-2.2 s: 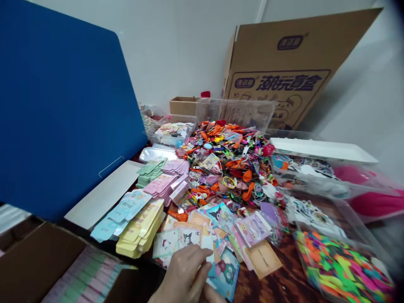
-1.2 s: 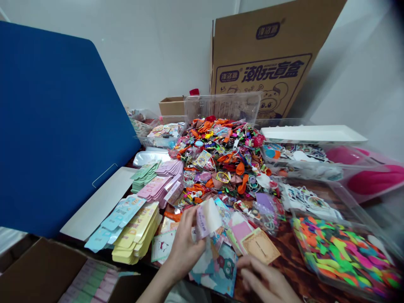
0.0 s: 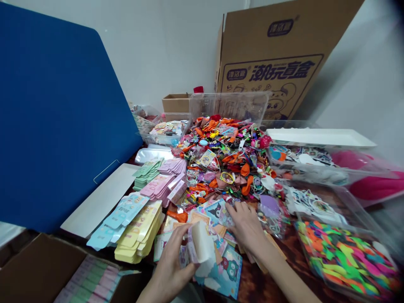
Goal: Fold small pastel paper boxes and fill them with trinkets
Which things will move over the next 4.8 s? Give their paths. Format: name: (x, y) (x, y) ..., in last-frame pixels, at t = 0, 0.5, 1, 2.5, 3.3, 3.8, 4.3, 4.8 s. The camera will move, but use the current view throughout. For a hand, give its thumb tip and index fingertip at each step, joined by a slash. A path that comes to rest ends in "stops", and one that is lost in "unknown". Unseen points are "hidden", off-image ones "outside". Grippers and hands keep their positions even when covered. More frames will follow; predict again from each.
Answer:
small purple paper box: (199, 245) (204, 238) (205, 232) (225, 260) (226, 258) (226, 268) (216, 253) (216, 251)
small pastel card packet: (227, 215) (245, 194) (221, 224) hidden hidden hidden hidden hidden
clear bag of trinkets: (275, 223) (275, 223) (275, 223) (251, 247) hidden hidden (235, 257) (235, 259)
left hand: (194, 259)/(194, 226) (196, 259)/(198, 225) (195, 253)/(197, 220) outside/(235, 246) (225, 301)/(224, 241) outside/(230, 251) (200, 272)/(213, 239) (195, 265)/(210, 232)
right hand: (233, 222)/(225, 206) (247, 193)/(251, 188) (230, 227)/(237, 224) (244, 226)/(248, 234) (227, 246)/(222, 243) (225, 248)/(225, 241) (234, 246)/(234, 253) (233, 248)/(237, 256)

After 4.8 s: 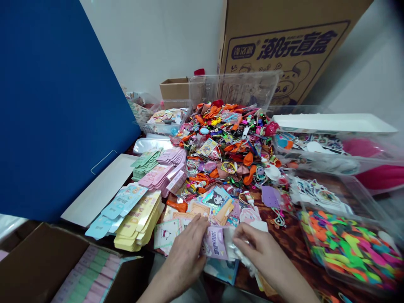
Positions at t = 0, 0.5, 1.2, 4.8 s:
small purple paper box: (216, 242) (214, 237) (208, 226) (206, 232)
clear bag of trinkets: (235, 248) (225, 238) (231, 227) hidden
left hand: (195, 253)/(210, 222) (190, 244)/(207, 219) (194, 234)/(201, 211) (199, 244)/(198, 217)
right hand: (233, 237)/(237, 245) (228, 241)/(225, 245) (228, 229)/(227, 224) (381, 243)/(378, 252)

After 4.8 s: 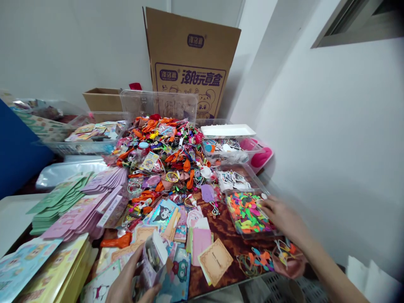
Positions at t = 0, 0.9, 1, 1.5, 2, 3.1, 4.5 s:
small purple paper box: (154, 258) (164, 257) (165, 256) (181, 246) (170, 251) (160, 247) (174, 286)
neon yellow and pink trinket: hidden (264, 204) (262, 201) (216, 208) (179, 235) hidden hidden
right hand: (260, 204)/(260, 210) (258, 200)/(264, 201) (257, 199)/(262, 200) (214, 202)/(218, 196) (176, 234)/(174, 237) (167, 249)/(165, 255) (170, 253)/(178, 259)

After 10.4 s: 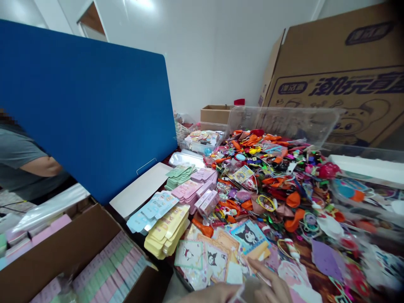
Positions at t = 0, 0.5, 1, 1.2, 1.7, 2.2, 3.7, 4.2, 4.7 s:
small purple paper box: (239, 296) (243, 299) (249, 301) (256, 298) (257, 299) outside outside (255, 279) (260, 290)

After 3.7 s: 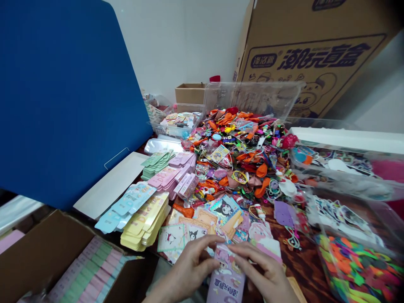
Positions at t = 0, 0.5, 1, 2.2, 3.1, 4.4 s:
small purple paper box: (227, 277) (230, 248) (235, 254) (232, 252) (225, 250) (220, 241)
tan bordered card: (296, 290) (296, 290) (282, 298) (239, 251) (230, 248) (223, 241)
left hand: (221, 263)/(226, 242) (227, 262)/(220, 224) (225, 272)/(230, 232) (211, 263)/(223, 231) (210, 265)/(217, 228) (218, 259)/(217, 222)
right hand: (234, 254)/(226, 250) (247, 238)/(241, 226) outside/(279, 269) (281, 238)/(267, 230) (291, 232)/(287, 228) (277, 230)/(282, 228)

